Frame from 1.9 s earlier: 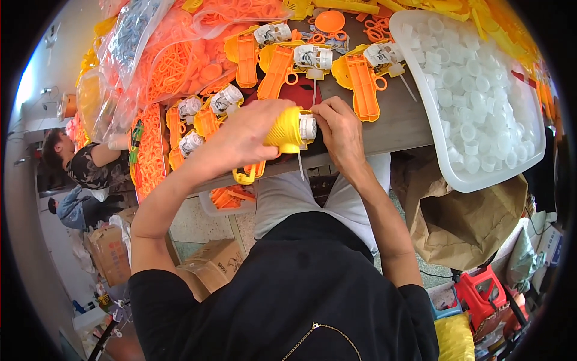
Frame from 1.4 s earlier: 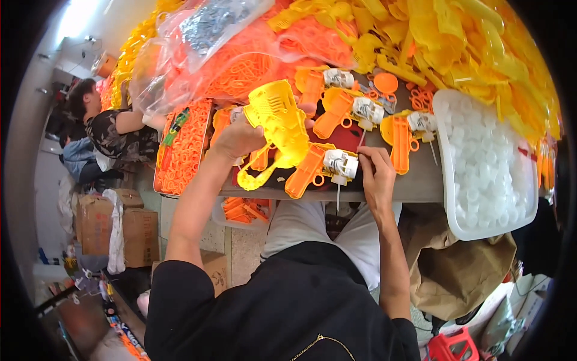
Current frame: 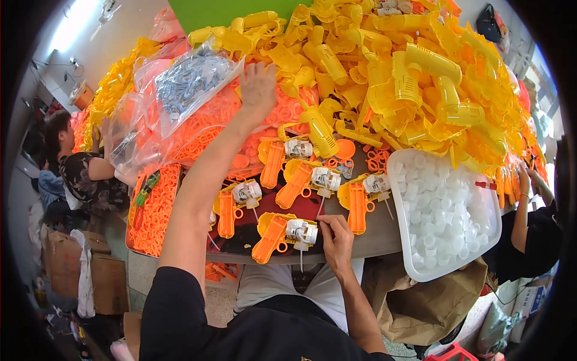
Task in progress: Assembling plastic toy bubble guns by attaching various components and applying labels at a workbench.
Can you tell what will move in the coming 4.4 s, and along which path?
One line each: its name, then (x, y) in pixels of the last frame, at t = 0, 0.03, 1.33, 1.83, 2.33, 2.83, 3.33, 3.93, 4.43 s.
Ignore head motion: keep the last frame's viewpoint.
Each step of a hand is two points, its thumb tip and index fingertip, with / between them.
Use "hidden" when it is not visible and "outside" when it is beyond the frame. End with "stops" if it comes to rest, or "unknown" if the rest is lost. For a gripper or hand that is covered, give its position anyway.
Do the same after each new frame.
yellow gun shell half: hidden hidden (293, 211) (298, 230) (296, 231) (295, 232) (297, 233) (297, 228) (288, 237)
left hand: (277, 82)/(279, 74) (266, 81)/(269, 73) (292, 232)/(305, 190) (289, 243)/(307, 217) (284, 242)/(301, 217) (285, 242)/(303, 218) (281, 242)/(308, 216) (283, 246)/(305, 210) (287, 252)/(286, 224)
right hand: (323, 223)/(321, 217) (322, 223)/(320, 218) (333, 210)/(317, 203) (315, 241)/(317, 213) (312, 241)/(314, 219) (311, 243)/(314, 219) (311, 244)/(313, 220) (302, 239)/(314, 212) (306, 241)/(308, 222)

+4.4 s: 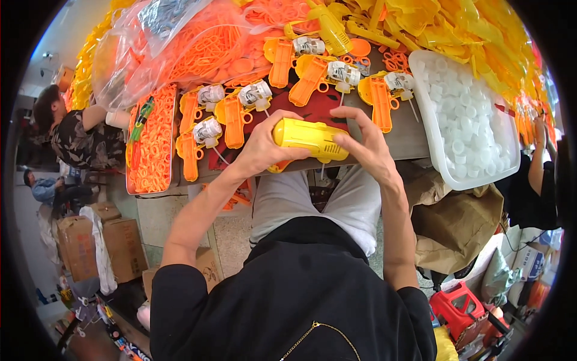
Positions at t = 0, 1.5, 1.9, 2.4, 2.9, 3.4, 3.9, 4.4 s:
orange and yellow bubble gun body with white motor: (305, 146) (265, 90) (264, 84) (274, 78) (250, 122) (278, 80) (287, 71) (285, 86)
yellow gun shell half: (308, 138) (247, 81) (248, 81) (265, 85) (247, 149) (276, 95) (275, 72) (275, 84)
left hand: (309, 155)/(305, 124) (267, 106)/(259, 80) (271, 100)/(258, 77) (258, 102)/(249, 44) (289, 156)/(252, 75) (299, 114)/(279, 48) (296, 89)/(286, 44) (287, 105)/(281, 72)
right hand: (329, 141)/(330, 120) (309, 112)/(302, 88) (318, 98)/(313, 76) (326, 105)/(326, 75) (283, 131)/(279, 86) (301, 99)/(305, 61) (347, 115)/(349, 82) (330, 123)/(332, 100)

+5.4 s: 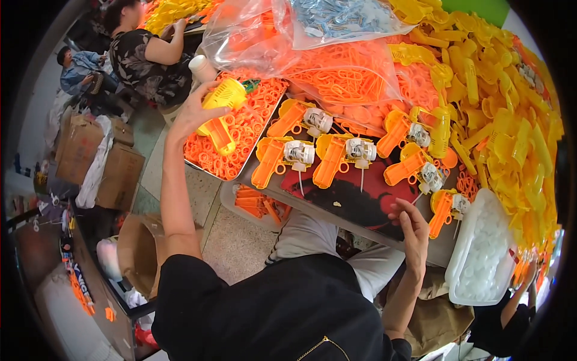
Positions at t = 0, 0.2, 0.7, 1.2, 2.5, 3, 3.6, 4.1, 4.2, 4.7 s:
orange and yellow bubble gun body with white motor: (219, 110) (250, 95) (250, 80) stops
yellow gun shell half: (225, 97) (257, 85) (257, 73) stops
orange and yellow bubble gun body with white motor: (337, 153) (337, 153) (337, 153) (337, 153) (339, 179) (333, 187) (332, 186) (330, 189) (328, 189) (331, 192)
yellow gun shell half: (413, 54) (413, 54) (413, 54) (412, 55) (369, 173) (361, 186) (360, 185) (357, 187) stops
left hand: (230, 108)/(222, 86) (260, 96)/(256, 68) (255, 88)/(251, 65) (339, 153)/(345, 128) (369, 191)/(381, 160) (349, 195)/(380, 174) (350, 195)/(372, 175) (347, 198)/(372, 177) (346, 197)/(370, 176) (344, 196)/(375, 180)
right hand: (402, 213)/(396, 201) (397, 208)/(391, 196) (413, 201)/(410, 190) (434, 79)/(437, 72) (388, 193)/(389, 177) (366, 203)/(383, 176) (366, 204)/(381, 180) stops

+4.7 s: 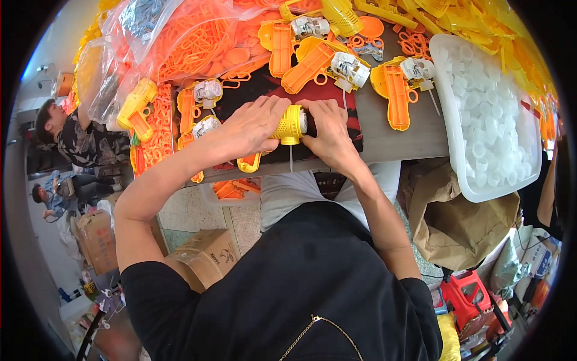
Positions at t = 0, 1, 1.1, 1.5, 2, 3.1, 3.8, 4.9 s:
orange and yellow bubble gun body with white motor: (260, 144) (261, 145) (261, 145) (260, 146) (286, 124) (298, 121) (294, 112) (277, 88)
yellow gun shell half: (285, 125) (285, 125) (285, 125) (286, 126) (297, 120) (273, 130) (270, 126) (253, 89)
left hand: (270, 141)/(288, 106) (274, 144)/(292, 103) (274, 145)/(293, 104) (273, 144)/(291, 105) (284, 140)/(306, 93) (292, 145)/(270, 102) (274, 134)/(272, 77) (260, 82)/(230, 29)
right hand: (304, 138)/(299, 105) (304, 138)/(299, 104) (304, 138)/(298, 105) (305, 138)/(299, 104) (293, 127)/(303, 97) (288, 135)/(288, 107) (289, 146)/(287, 79) (323, 116)/(319, 88)

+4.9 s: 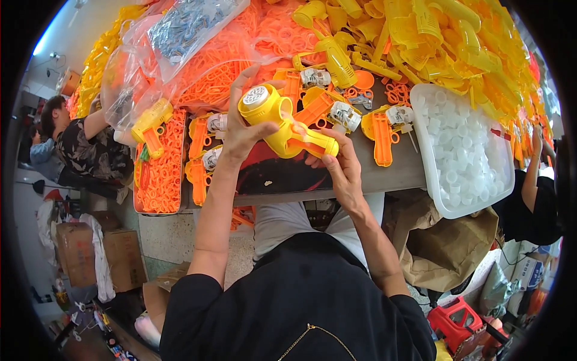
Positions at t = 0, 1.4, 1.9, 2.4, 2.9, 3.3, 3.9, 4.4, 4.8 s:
orange and yellow bubble gun body with white motor: (285, 128) (280, 118) (281, 120) (287, 154) (294, 146) (299, 146) (280, 134) (282, 169) (277, 176)
yellow gun shell half: (273, 125) (267, 114) (268, 115) (279, 153) (285, 142) (292, 150) (268, 132) (293, 155) (286, 165)
left hand: (282, 120)/(259, 72) (286, 136)/(276, 100) (281, 148)/(280, 106) (288, 168)/(274, 131) (289, 160)/(281, 125) (290, 171)/(286, 118) (276, 153)/(270, 117) (288, 173)/(298, 136) (302, 164)/(323, 151)
right hand: (325, 152)/(322, 130) (312, 155)/(321, 123) (313, 159)/(320, 134) (299, 183)/(305, 150) (306, 166)/(323, 120) (286, 166)/(300, 101) (311, 169)/(314, 144) (325, 146)/(314, 138) (319, 154)/(311, 145)

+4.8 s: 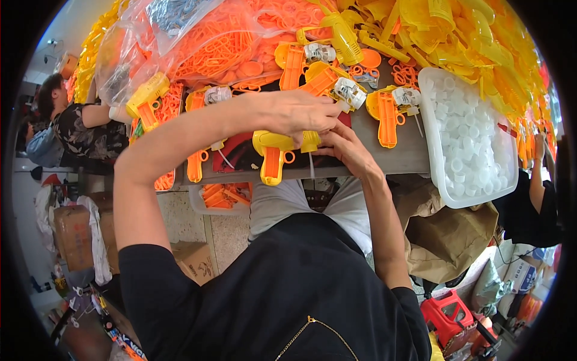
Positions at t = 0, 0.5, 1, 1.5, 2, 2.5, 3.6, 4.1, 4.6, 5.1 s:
orange and yellow bubble gun body with white motor: (277, 152) (271, 149) (269, 147) (277, 133) (283, 122) (283, 122) (282, 129) (286, 127) (288, 127) (290, 125)
yellow gun shell half: (287, 141) (289, 147) (286, 144) (197, 143) (274, 145) (312, 137) hidden hidden outside outside
left hand: (303, 140)/(326, 128) (305, 148)/(313, 138) (297, 142)/(306, 136) (184, 165)/(187, 155) (260, 167)/(253, 152) (307, 153)/(292, 109) (294, 156)/(293, 143) (296, 156)/(297, 139) (294, 148)/(302, 126) (294, 144)/(303, 122)
right hand: (322, 131)/(314, 122) (311, 149)/(306, 129) (311, 144)/(306, 123) (310, 139)/(310, 120) (304, 159)/(299, 142) (319, 168)/(304, 163) (310, 140)/(321, 120) (307, 138)/(314, 119) (308, 135)/(314, 110) (423, 42)/(424, 28)

